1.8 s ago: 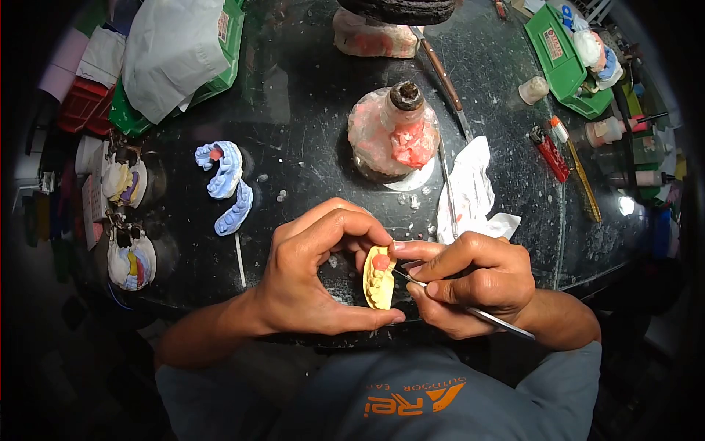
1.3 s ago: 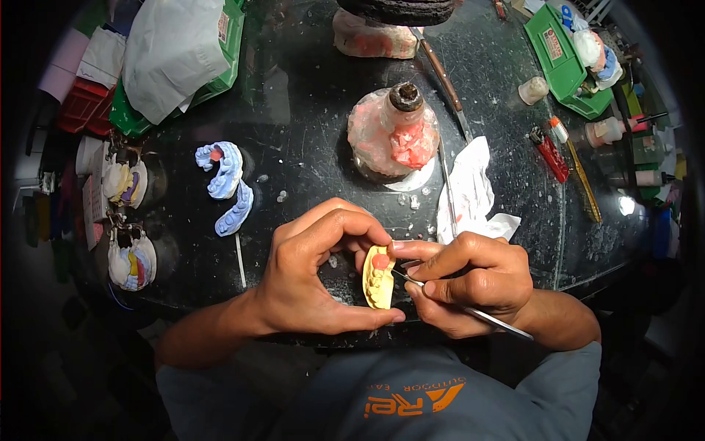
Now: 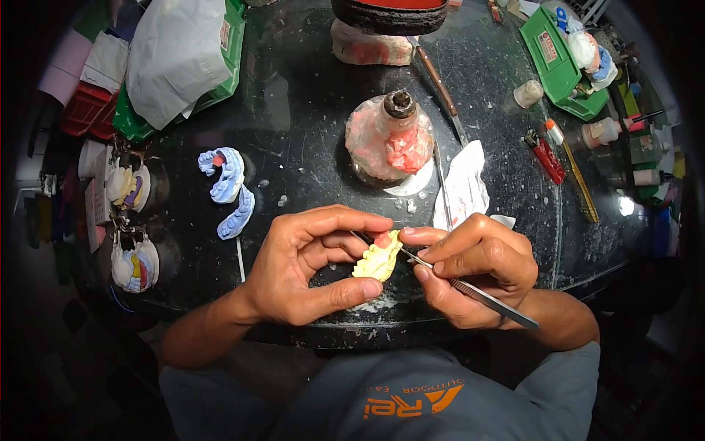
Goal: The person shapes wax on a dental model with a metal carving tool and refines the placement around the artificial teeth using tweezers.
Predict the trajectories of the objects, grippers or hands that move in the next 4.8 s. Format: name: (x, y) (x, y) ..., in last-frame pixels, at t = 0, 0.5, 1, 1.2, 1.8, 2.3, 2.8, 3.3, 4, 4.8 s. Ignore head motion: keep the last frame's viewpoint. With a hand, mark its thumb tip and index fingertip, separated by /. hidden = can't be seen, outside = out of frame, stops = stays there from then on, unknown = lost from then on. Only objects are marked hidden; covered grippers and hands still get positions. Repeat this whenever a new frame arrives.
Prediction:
yellow dental model with pink wax: (378, 259) (380, 257) (380, 268) (380, 269) (378, 270) (378, 271) (374, 266) (356, 244) stops
metal scalpel carving tool: (465, 288) (463, 296) (462, 304) (459, 307) (454, 312) (456, 309) (485, 261) (515, 175) (495, 160) (433, 283)
left hand: (371, 294)/(382, 225) (373, 293)/(375, 236) (388, 316)/(389, 228) (391, 313)/(385, 232) (392, 310)/(382, 235) (390, 315)/(382, 236) (395, 307)/(378, 234) (382, 284)/(357, 210) (380, 287)/(355, 210) (372, 294)/(354, 202)

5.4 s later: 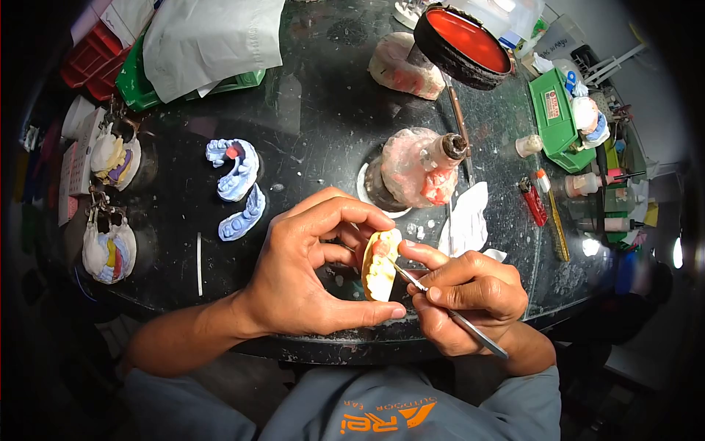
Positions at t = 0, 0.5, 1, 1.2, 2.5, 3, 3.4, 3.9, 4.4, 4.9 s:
metal scalpel carving tool: (446, 308) (446, 306) (449, 307) (449, 306) (450, 304) (451, 305) (451, 308) (451, 309) (452, 310) (463, 299)
right hand: (416, 296)/(428, 297) (416, 293)/(429, 296) (420, 293)/(434, 297) (419, 293)/(434, 294) (419, 292)/(436, 293) (421, 293)/(436, 294) (420, 292)/(435, 296) (419, 294)/(435, 296) (421, 295)/(435, 297) (436, 282)/(453, 284)

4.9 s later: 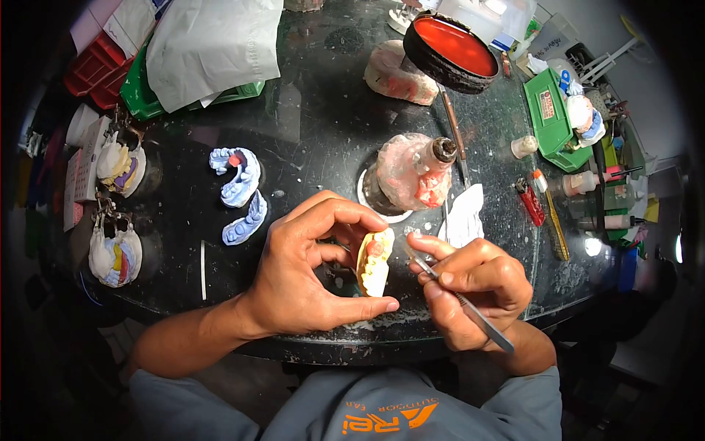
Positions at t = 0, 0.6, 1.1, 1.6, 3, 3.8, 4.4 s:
metal scalpel carving tool: (457, 297) (483, 226) (467, 297) (452, 299) (498, 251) (500, 217) (493, 268)
right hand: (431, 281)/(447, 282) (459, 239)/(483, 206) (440, 283)/(455, 280) (421, 284)/(448, 290) (462, 249)/(489, 231) (476, 220)/(498, 191) (461, 259)/(488, 242)

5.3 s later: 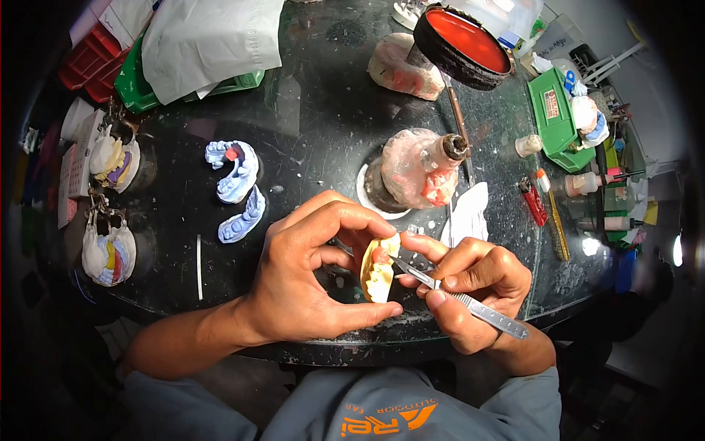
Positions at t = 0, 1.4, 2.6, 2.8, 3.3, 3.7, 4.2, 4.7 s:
metal scalpel carving tool: (457, 298) (455, 301) (456, 303) (456, 302) (457, 301) (457, 300) (456, 300) (484, 272)
right hand: (429, 286)/(454, 291) (426, 291)/(451, 295) (429, 293)/(453, 293) (429, 291)/(455, 295) (428, 291)/(455, 296) (427, 290)/(455, 295) (427, 288)/(454, 293) (455, 262)/(482, 247)

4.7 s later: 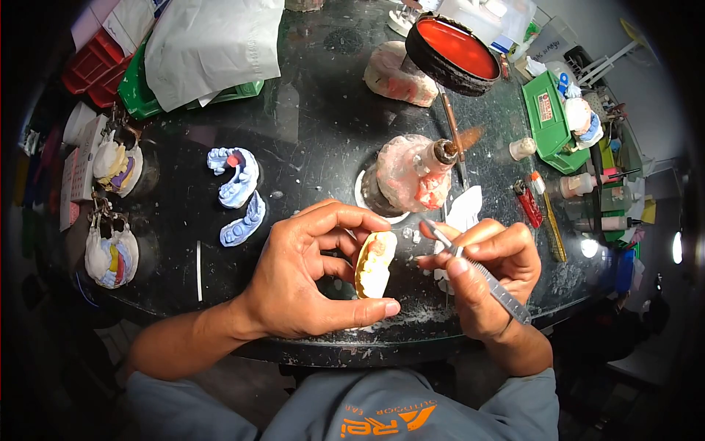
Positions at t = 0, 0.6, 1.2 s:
metal scalpel carving tool: (476, 271) (498, 220) (471, 287)
left hand: (386, 313)/(385, 231) (388, 312)/(390, 230) (379, 310)/(400, 234)
right hand: (448, 263)/(474, 248) (478, 229)/(499, 200) (446, 283)/(460, 278)

